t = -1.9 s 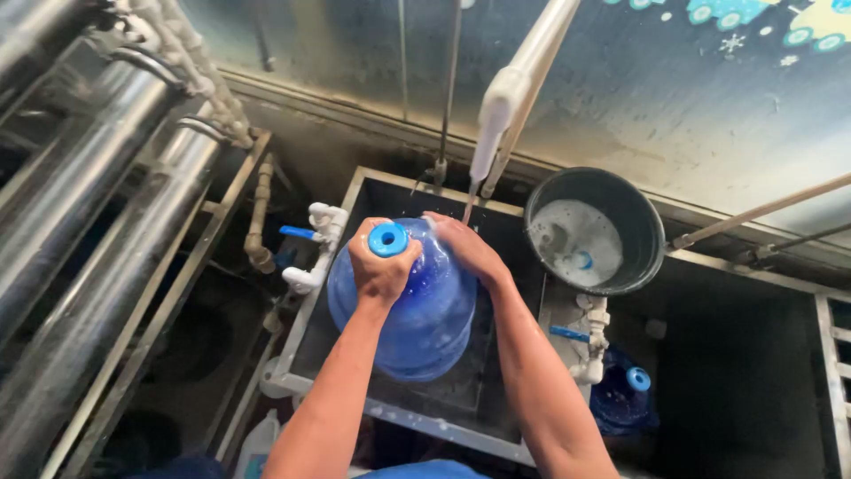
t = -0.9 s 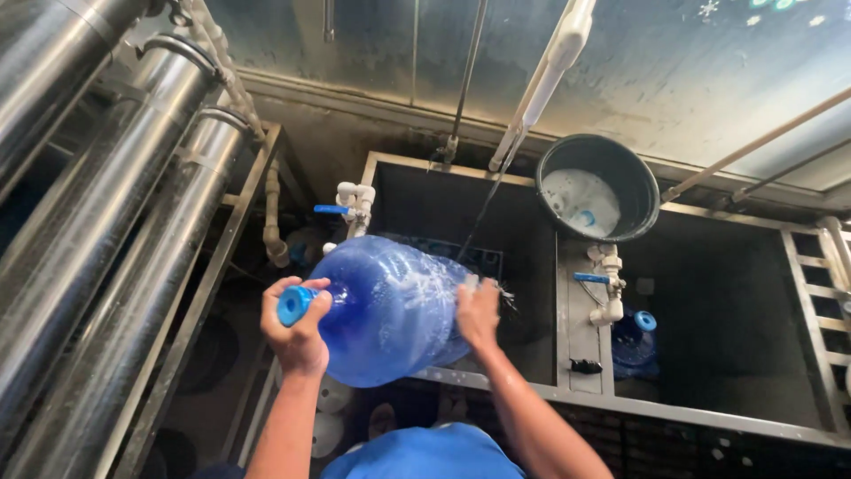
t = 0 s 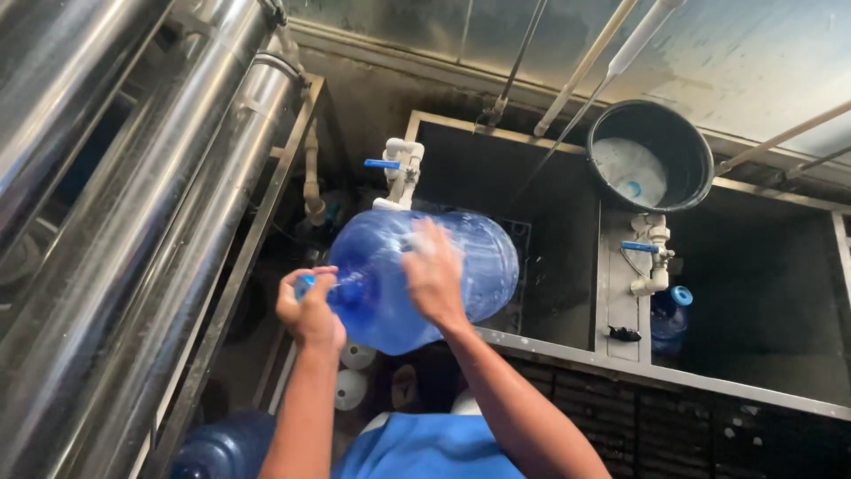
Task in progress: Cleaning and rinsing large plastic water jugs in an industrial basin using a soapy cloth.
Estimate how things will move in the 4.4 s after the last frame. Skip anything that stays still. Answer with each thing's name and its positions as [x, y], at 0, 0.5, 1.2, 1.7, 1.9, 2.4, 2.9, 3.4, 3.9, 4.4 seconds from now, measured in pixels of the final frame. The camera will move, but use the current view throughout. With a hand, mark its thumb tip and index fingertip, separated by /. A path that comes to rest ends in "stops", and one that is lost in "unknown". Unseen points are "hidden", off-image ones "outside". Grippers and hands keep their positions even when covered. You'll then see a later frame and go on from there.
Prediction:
large blue water jug: [415, 278] [398, 279] [390, 275] [404, 277] [381, 277] [390, 280] [386, 270] [390, 275] [384, 262] [369, 274]
small white soapy cloth: [419, 242] [495, 240] [475, 226] [375, 205] [463, 224] [395, 219] [395, 252] [447, 243] [485, 236] [438, 213]
left hand: [335, 276]/[311, 272] [290, 297]/[265, 288] [280, 306]/[253, 293] [364, 281]/[333, 265] [268, 297]/[247, 287] [291, 296]/[269, 278] [282, 263]/[267, 267] [308, 268]/[286, 254] [268, 252]/[257, 244] [240, 274]/[231, 266]
right hand: [408, 254]/[408, 235] [487, 240]/[493, 219] [468, 230]/[464, 209] [373, 214]/[364, 212] [454, 228]/[455, 206] [396, 229]/[381, 220] [373, 276]/[383, 235] [356, 248]/[369, 204] [466, 241]/[486, 222] [427, 223]/[431, 215]

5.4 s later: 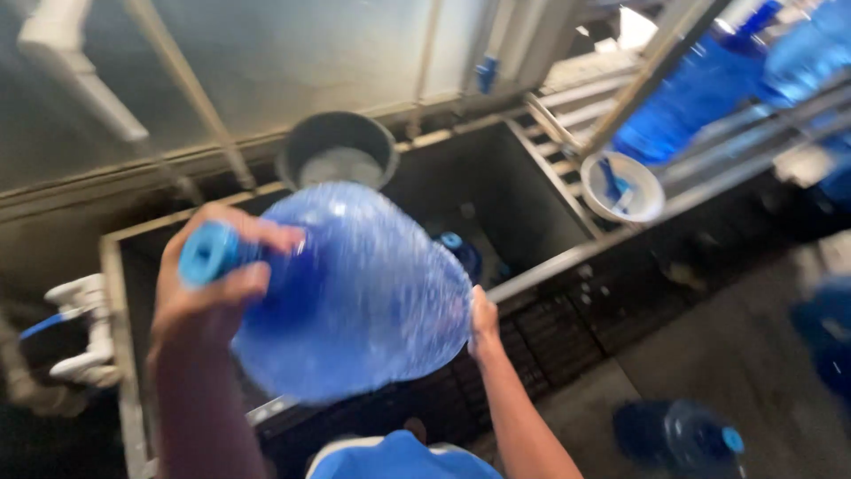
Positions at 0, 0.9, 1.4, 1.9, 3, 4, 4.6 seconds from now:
large blue water jug: [352, 295] [521, 191] [520, 215] [510, 245] [507, 231] stops
large blue water jug with marker writing: [678, 436] [678, 436] [678, 436] [678, 436] [678, 436] [678, 436] [663, 428]
small white soapy cloth: [472, 319] [534, 252] [532, 251] [554, 314] outside outside outside
left hand: [261, 283]/[253, 243] [543, 170]/[530, 154] [527, 218]/[518, 207] [515, 248]/[508, 230] outside [656, 444]/[655, 433] [678, 432]/[691, 422]
right hand: [478, 291]/[465, 307] [535, 241]/[551, 232] [531, 240]/[542, 242] [559, 303]/[555, 308] outside outside outside

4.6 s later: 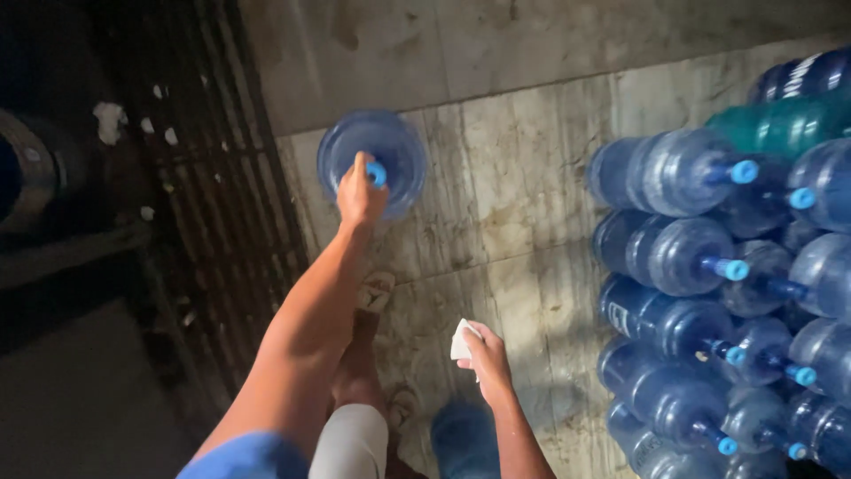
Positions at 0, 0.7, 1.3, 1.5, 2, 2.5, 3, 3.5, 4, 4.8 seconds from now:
large blue water jug with marker writing: [372, 164] [440, 382] outside outside outside outside outside outside outside outside
small white soapy cloth: [463, 341] outside outside outside outside outside outside outside outside outside
left hand: [377, 187]/[370, 162] outside unknown
right hand: [467, 333]/[462, 325] outside/[604, 433] outside outside outside outside outside outside outside outside

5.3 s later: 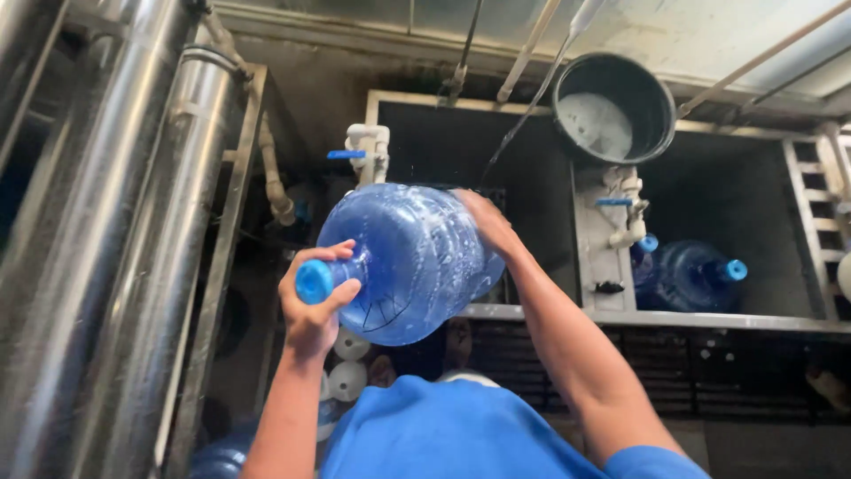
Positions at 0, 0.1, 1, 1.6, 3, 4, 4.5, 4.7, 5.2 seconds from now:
large blue water jug with marker writing: [407, 263] [398, 271] [380, 276] [394, 268] [387, 271] [401, 270] [374, 283] [395, 291] [388, 296]
small white soapy cloth: [459, 198] [485, 219] [393, 189] [382, 221] hidden [403, 209] [458, 233] [441, 255] [400, 217]
left hand: [365, 283]/[338, 260] [348, 300]/[318, 277] [371, 308]/[342, 286] [302, 273]/[268, 277] [260, 280]/[255, 287] [400, 270]/[378, 252] [273, 321]/[242, 311] [302, 316]/[283, 309] [351, 349]/[353, 321]
right hand: [456, 202]/[452, 198] [477, 224]/[481, 208] [399, 193]/[385, 193] [366, 261]/[370, 218] [406, 271]/[428, 236] [408, 233]/[394, 204] [445, 244]/[461, 222] [429, 267]/[439, 235] [398, 231]/[391, 201]

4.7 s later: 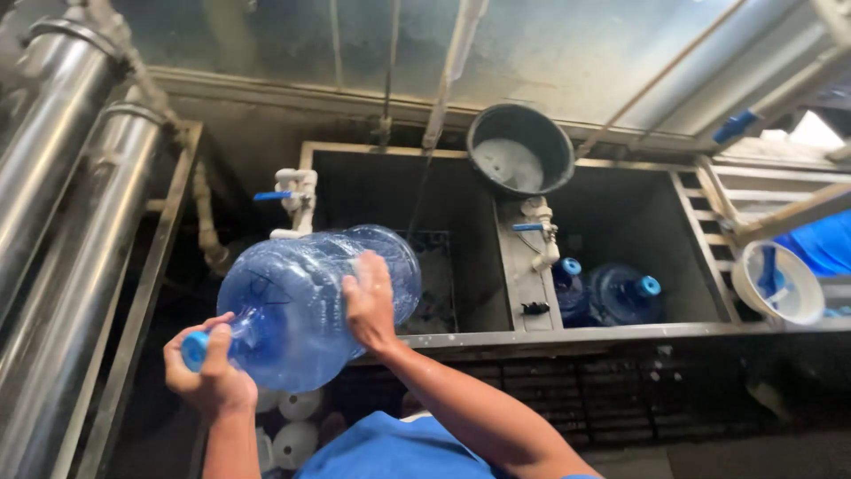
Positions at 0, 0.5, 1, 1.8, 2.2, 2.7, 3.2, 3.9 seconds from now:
large blue water jug with marker writing: [316, 306] [307, 308] [303, 315] [295, 312] [295, 306] [307, 308] [367, 267] [444, 253]
small white soapy cloth: [362, 270] [318, 236] [318, 284] [384, 248] [243, 272] hidden hidden [546, 158]
left hand: [219, 335]/[198, 331] [268, 362]/[268, 331] [169, 346]/[155, 349] [165, 370]/[147, 335] [180, 354]/[155, 342] [168, 345]/[157, 340] [305, 232]/[295, 198] [457, 155]/[445, 146]
right hand: [349, 280]/[361, 254] [315, 247]/[310, 224] [299, 308]/[307, 284] [377, 261]/[383, 244] [245, 289]/[237, 256] [432, 285]/[415, 294] [464, 269]/[450, 281] [548, 188]/[537, 194]

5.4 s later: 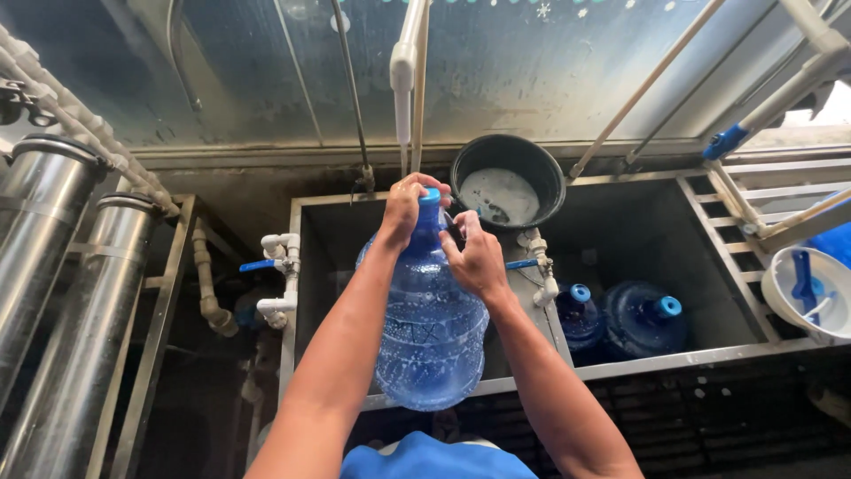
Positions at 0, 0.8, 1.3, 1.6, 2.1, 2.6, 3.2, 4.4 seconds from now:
large blue water jug with marker writing: [425, 313] [415, 318] [423, 330] [425, 328] [433, 345] [427, 349] [431, 342] [421, 317]
small metal knife: [455, 224] [432, 237] [454, 233] [467, 231] [489, 227] [462, 243] [477, 245] [463, 254]
left hand: [426, 190]/[440, 184] [422, 193]/[441, 185] [434, 206]/[450, 200] [431, 211]/[445, 206] [473, 273]/[455, 245] [403, 294]/[433, 271] [467, 292]/[472, 242] [456, 270]/[436, 242]
right hand: [441, 236]/[454, 227] [424, 251]/[436, 245] [429, 256]/[437, 250] [462, 237]/[466, 228] [475, 237]/[491, 232] [451, 254]/[467, 246] [457, 248]/[466, 230] [457, 233]/[472, 277]

